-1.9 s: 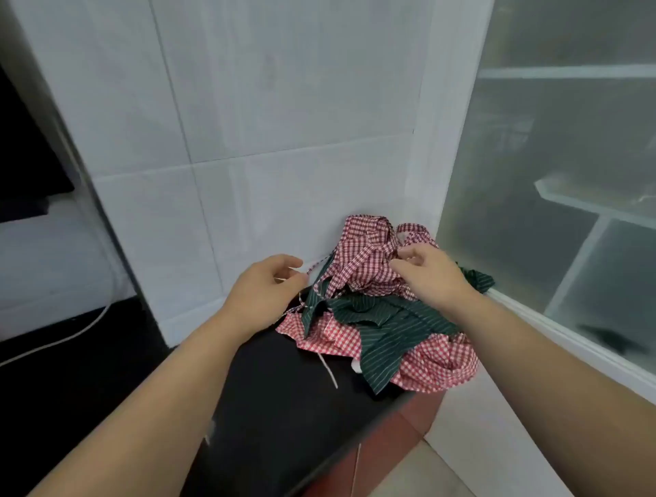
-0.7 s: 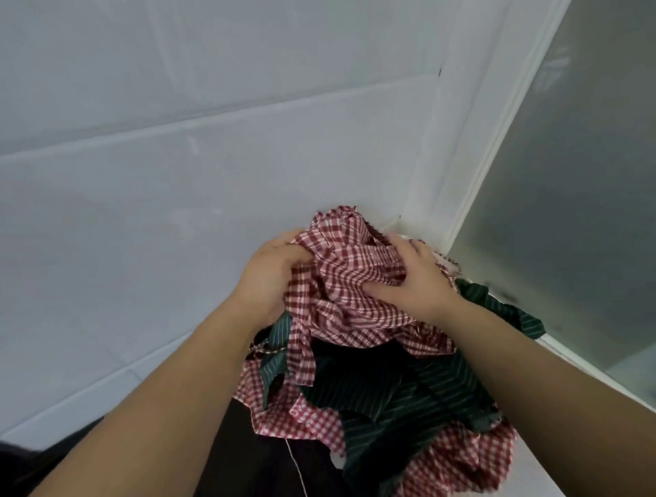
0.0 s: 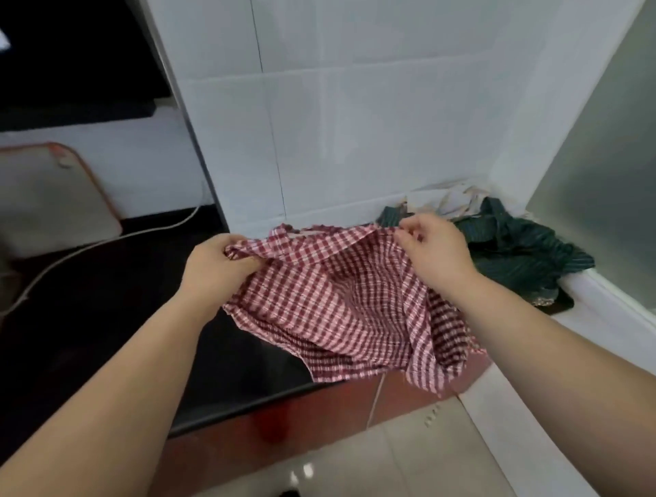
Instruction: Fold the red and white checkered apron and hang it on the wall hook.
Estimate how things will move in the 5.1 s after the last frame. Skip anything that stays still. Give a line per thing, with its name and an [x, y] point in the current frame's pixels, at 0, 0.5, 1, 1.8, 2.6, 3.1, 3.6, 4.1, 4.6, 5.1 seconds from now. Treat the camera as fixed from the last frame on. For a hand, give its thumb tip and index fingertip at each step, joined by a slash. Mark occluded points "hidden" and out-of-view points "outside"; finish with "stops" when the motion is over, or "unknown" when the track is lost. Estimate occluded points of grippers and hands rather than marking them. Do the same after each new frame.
red and white checkered apron: [343, 305] [215, 319] [202, 341] [229, 357] outside outside outside outside outside outside
left hand: [267, 251]/[262, 241] [102, 274]/[108, 283] [140, 319]/[139, 295] [157, 363]/[151, 318] outside [136, 475]/[141, 468] outside [130, 454]/[130, 473] outside/[213, 478] [231, 430]/[248, 429]
right hand: [394, 225]/[394, 221] [281, 226]/[289, 247] [242, 324]/[267, 292] [281, 403]/[288, 395] outside outside outside/[296, 454] [296, 436]/[290, 470] [301, 429]/[298, 450] outside/[278, 435]

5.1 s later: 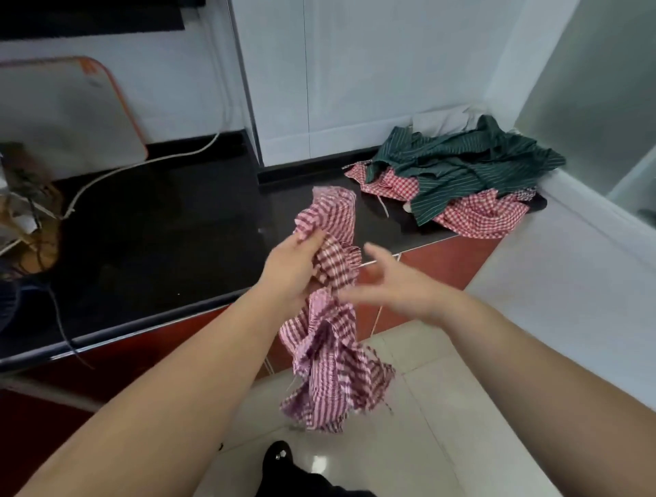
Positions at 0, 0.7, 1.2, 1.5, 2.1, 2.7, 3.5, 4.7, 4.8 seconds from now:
red and white checkered apron: [328, 323] [349, 295] [375, 310] [391, 316] [412, 329] [418, 311] [411, 305] [403, 322] [445, 356]
left hand: [325, 231]/[336, 231] [342, 268]/[343, 273] [365, 299]/[357, 296] [319, 230]/[327, 250] [330, 218]/[349, 235] [399, 236]/[403, 243] [390, 247]/[405, 266] [406, 261]/[370, 238] [435, 331]/[422, 243]
right hand: [336, 292]/[353, 241] [372, 246]/[358, 236] [465, 221]/[449, 199] [490, 223]/[482, 220] [454, 280]/[462, 278] [425, 333]/[445, 257] [418, 265]/[417, 240] [456, 201]/[466, 222] [434, 206]/[459, 224]

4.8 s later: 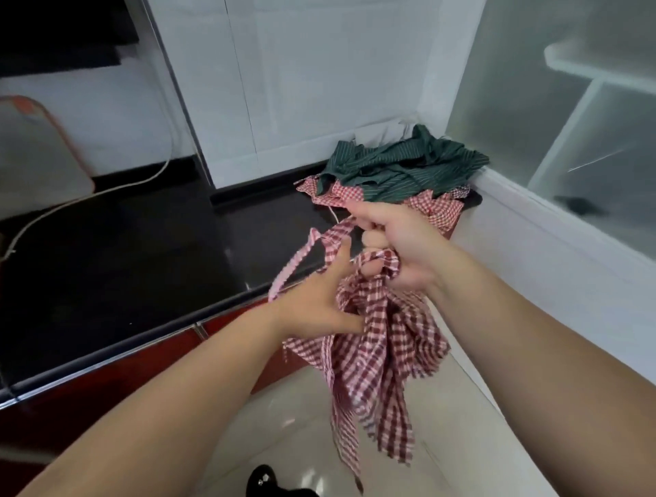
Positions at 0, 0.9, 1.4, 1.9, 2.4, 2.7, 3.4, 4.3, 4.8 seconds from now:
red and white checkered apron: [371, 343] [306, 309] [359, 375] [380, 350] [375, 383] [352, 398] [315, 387] [277, 354] [285, 361]
left hand: [365, 322]/[351, 244] [236, 268]/[237, 278] [381, 305]/[378, 285] [310, 260]/[307, 212] [325, 250]/[327, 263] [318, 265]/[305, 257] [232, 264]/[239, 260] [186, 269]/[181, 254] [153, 249]/[172, 232]
right hand: [342, 208]/[362, 222] [464, 249]/[459, 246] [355, 214]/[353, 233] [433, 208]/[425, 220] [446, 221]/[427, 217] [460, 215]/[456, 238] [389, 232]/[412, 251] [329, 253]/[326, 243] [349, 323]/[375, 305]

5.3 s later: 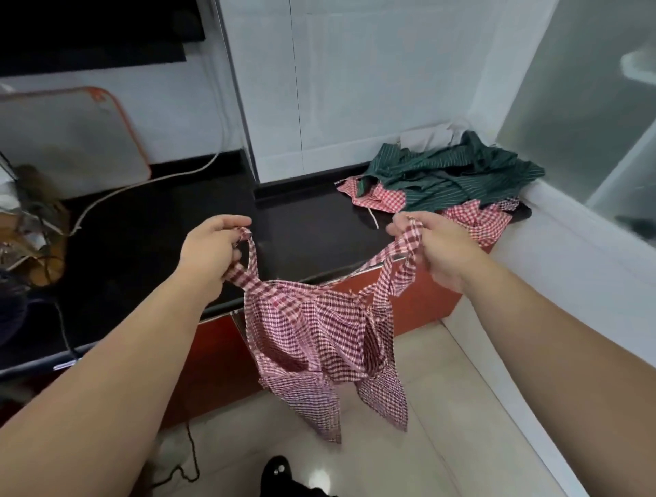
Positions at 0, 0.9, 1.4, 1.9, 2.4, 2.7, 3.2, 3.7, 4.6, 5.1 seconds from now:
red and white checkered apron: [326, 338] [333, 355] [341, 354] [332, 329] [284, 313] [279, 315] [258, 283] [248, 287] [248, 285] [280, 318]
left hand: [235, 235]/[253, 222] [347, 262]/[338, 286] [369, 271]/[367, 258] [313, 173]/[350, 189] [257, 164]/[291, 172] [182, 162]/[210, 166] [231, 135]/[262, 147] [180, 145]/[203, 151] [263, 185]/[272, 186] [204, 210]/[218, 205]
right hand: [389, 218]/[383, 218] [402, 212]/[395, 223] [323, 214]/[337, 225] [342, 306]/[331, 298] [315, 321]/[315, 306] [331, 274]/[327, 275] [274, 302]/[285, 275] [320, 219]/[308, 231] [280, 189]/[278, 195] [328, 233]/[341, 229]

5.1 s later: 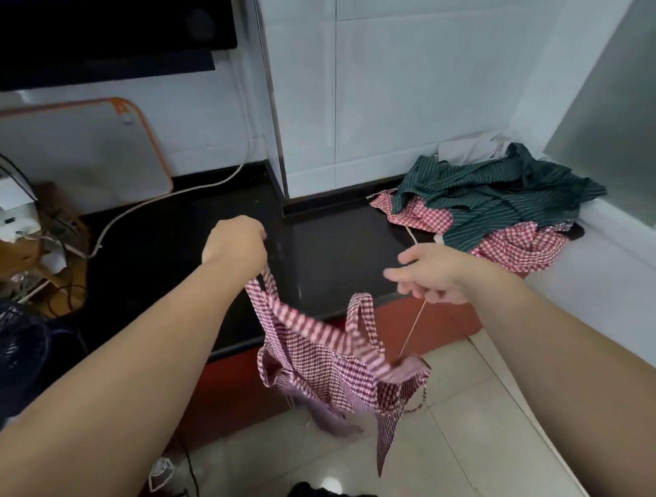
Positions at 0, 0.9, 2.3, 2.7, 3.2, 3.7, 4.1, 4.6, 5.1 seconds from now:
red and white checkered apron: [333, 369] [297, 393] [392, 395] [367, 405] [261, 366] [199, 252] [213, 244] [234, 274] [220, 272]
left hand: [248, 245]/[261, 236] [268, 225]/[287, 209] [270, 344]/[273, 351] [270, 285]/[259, 249] [129, 237]/[105, 218] [56, 108]/[73, 108] [133, 129]/[134, 127] [190, 285]/[189, 276] [149, 240]/[147, 243]
right hand: [388, 271]/[397, 263] [320, 337]/[313, 322] [441, 257]/[441, 238] [430, 253]/[424, 207] [337, 186]/[331, 193] [201, 80]/[193, 89] [206, 104]/[206, 99] [260, 243]/[261, 242] [248, 201]/[257, 209]

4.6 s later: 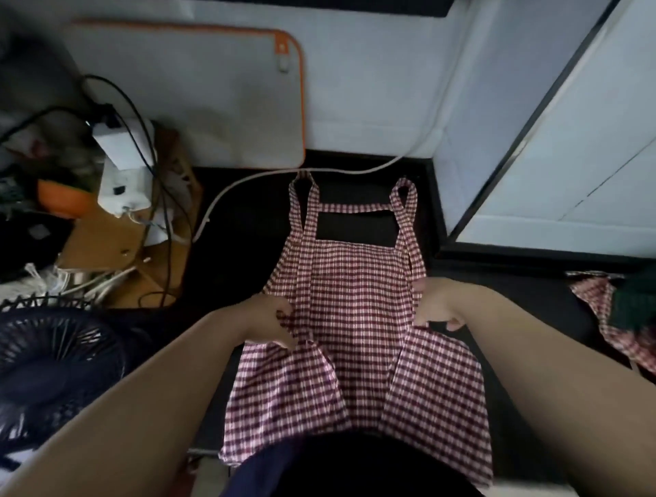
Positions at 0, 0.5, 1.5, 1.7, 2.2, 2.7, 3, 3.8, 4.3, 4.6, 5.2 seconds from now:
red and white checkered apron: [357, 348] [338, 333] [324, 332] [316, 336] [312, 336] [314, 334] [314, 340] [324, 355] [329, 368] [328, 352] [332, 322]
left hand: [298, 346]/[297, 317] [264, 253]/[259, 251] [222, 338]/[221, 343] [222, 338]/[203, 319] [247, 447]/[243, 409] [240, 428]/[243, 429] [220, 435]/[223, 427] [184, 444]/[195, 421] [243, 425]/[237, 403] [278, 371]/[267, 354] [324, 268]/[279, 256]
right hand: [408, 319]/[404, 308] [408, 243]/[413, 255] [409, 333]/[406, 328] [402, 335]/[421, 312] [341, 434]/[354, 397] [361, 453]/[367, 441] [372, 460]/[372, 446] [432, 483]/[431, 488] [428, 433]/[433, 437] [378, 358]/[389, 338] [368, 258]/[375, 237]

